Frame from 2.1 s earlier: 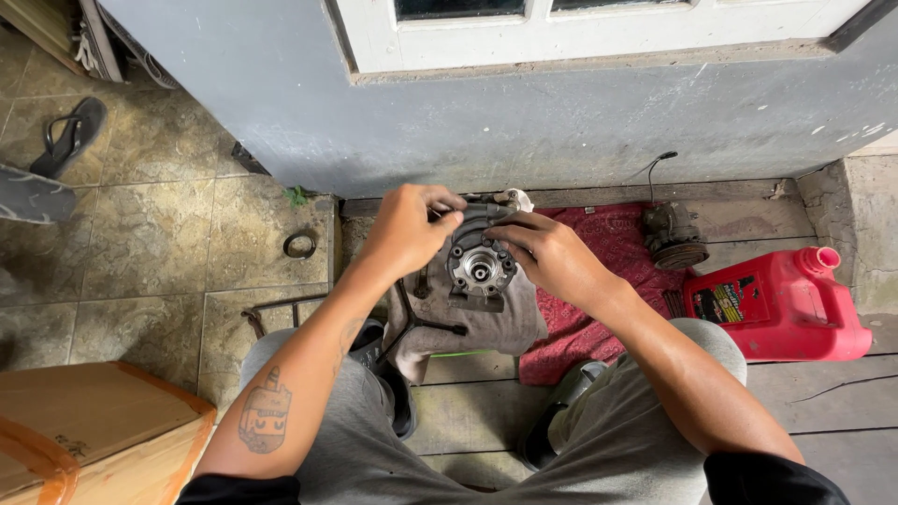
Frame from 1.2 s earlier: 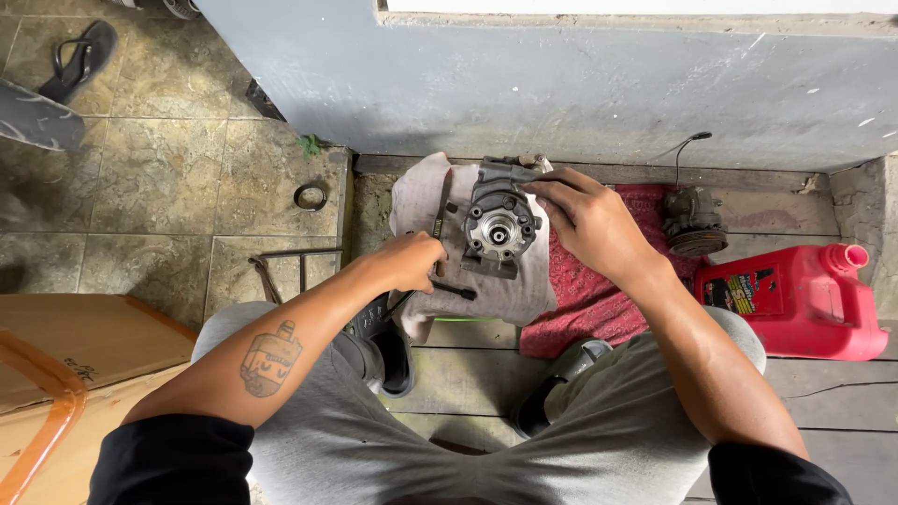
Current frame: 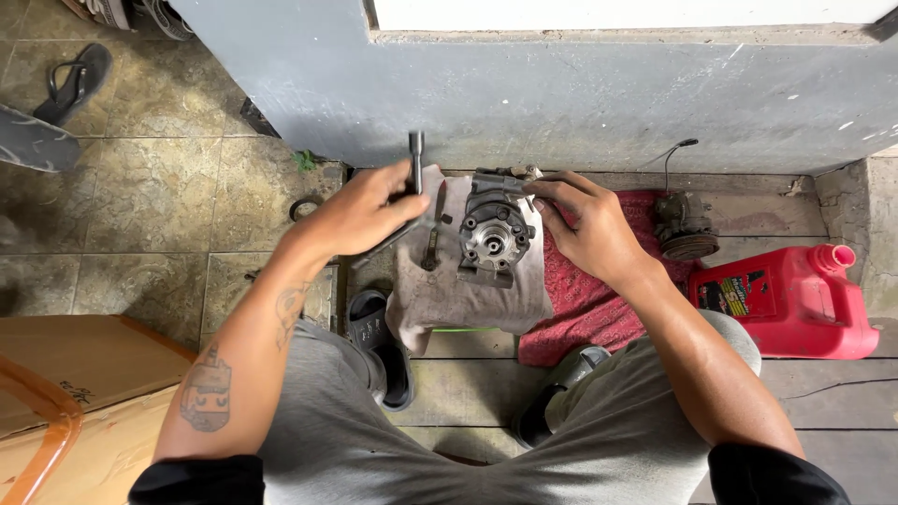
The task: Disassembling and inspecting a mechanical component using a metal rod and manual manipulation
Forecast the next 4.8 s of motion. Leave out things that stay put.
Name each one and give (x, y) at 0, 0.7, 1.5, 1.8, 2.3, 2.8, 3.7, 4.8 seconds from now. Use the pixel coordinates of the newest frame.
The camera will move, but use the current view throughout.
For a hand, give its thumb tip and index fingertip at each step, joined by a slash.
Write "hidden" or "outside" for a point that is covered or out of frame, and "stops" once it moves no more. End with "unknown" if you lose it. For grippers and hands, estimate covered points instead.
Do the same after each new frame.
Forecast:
Y-shaped metal socket wrench: (417, 217) (477, 172) (485, 188) (509, 171) (532, 169) (530, 171) (531, 202) (509, 206)
left hand: (431, 194)/(434, 173) (470, 140)/(471, 158) (475, 154)/(482, 173) (487, 159)/(494, 160) (505, 177)/(516, 164) (491, 171)/(491, 158) (503, 203)/(495, 162) (479, 223)/(496, 204)
right hand: (538, 202)/(526, 192) (526, 245)/(528, 180) (526, 203)/(523, 177) (559, 181)/(573, 142) (526, 216)/(519, 205) (531, 212)/(527, 200) (601, 180)/(576, 168) (524, 227)/(516, 220)

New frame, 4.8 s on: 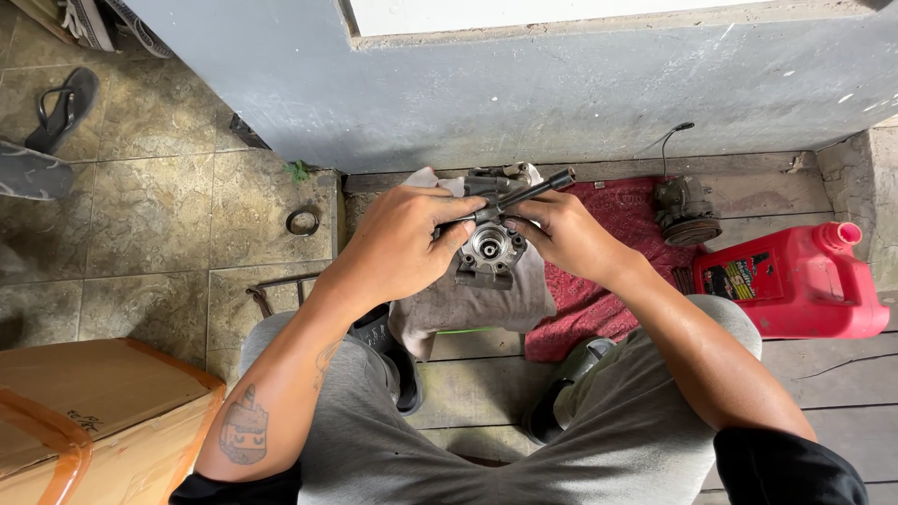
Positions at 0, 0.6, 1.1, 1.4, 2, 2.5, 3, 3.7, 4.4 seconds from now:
Y-shaped metal socket wrench: (494, 208) (494, 215) (494, 226) (494, 237) (488, 230) (510, 238) (506, 244) (498, 230) (481, 245)
left hand: (466, 226)/(482, 205) (467, 232)/(488, 213) (466, 238)/(485, 222) (474, 244)/(491, 226) (493, 229)/(497, 198) (506, 247)/(531, 231) (498, 245)/(471, 201) (519, 227)/(506, 193) (486, 272)/(488, 217)
right hand: (515, 225)/(507, 219) (513, 223)/(502, 213) (509, 226)/(498, 219) (502, 228)/(498, 224) (497, 226)/(499, 216) (505, 221)/(509, 222) (504, 227)/(503, 216) (497, 228)/(501, 214) (518, 215)/(523, 171)

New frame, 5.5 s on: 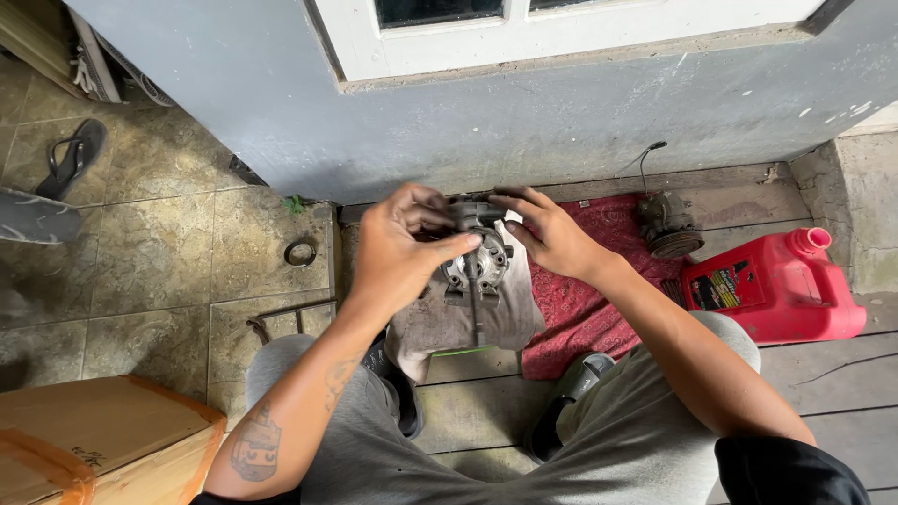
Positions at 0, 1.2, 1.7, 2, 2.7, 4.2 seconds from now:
Y-shaped metal socket wrench: (470, 252) (469, 267) (475, 266) (474, 260) (476, 278) (494, 266)
left hand: (473, 244)/(451, 210) (447, 277)/(447, 246) (495, 260)/(510, 239) (473, 266)/(501, 248) (510, 314)/(507, 282) (491, 285)/(524, 256)

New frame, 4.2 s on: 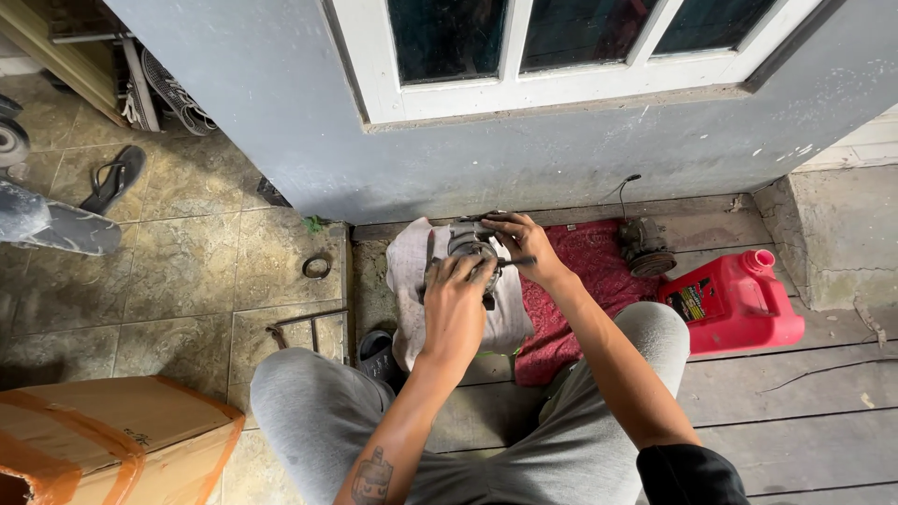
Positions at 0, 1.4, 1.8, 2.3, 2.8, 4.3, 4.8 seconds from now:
left hand: (473, 285)/(497, 262) (496, 292)/(487, 280) (464, 291)/(484, 251) (478, 286)/(488, 280) (463, 289)/(479, 263) (477, 284)/(488, 277) (483, 290)/(483, 281)

